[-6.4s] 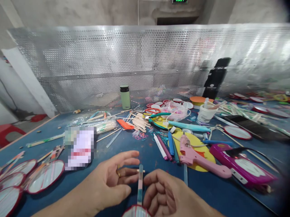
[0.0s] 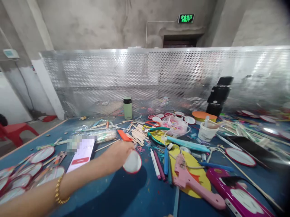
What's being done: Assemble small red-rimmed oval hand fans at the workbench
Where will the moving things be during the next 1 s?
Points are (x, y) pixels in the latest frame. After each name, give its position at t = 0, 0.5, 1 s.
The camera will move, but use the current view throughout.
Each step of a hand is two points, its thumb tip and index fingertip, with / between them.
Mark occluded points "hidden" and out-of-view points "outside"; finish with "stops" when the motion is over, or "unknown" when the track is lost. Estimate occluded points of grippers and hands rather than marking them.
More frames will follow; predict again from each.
red-rimmed oval fan face without handle: (132, 162) (128, 180) (127, 183)
left hand: (131, 147)/(134, 154) (122, 170)/(127, 168) (118, 172)/(123, 173)

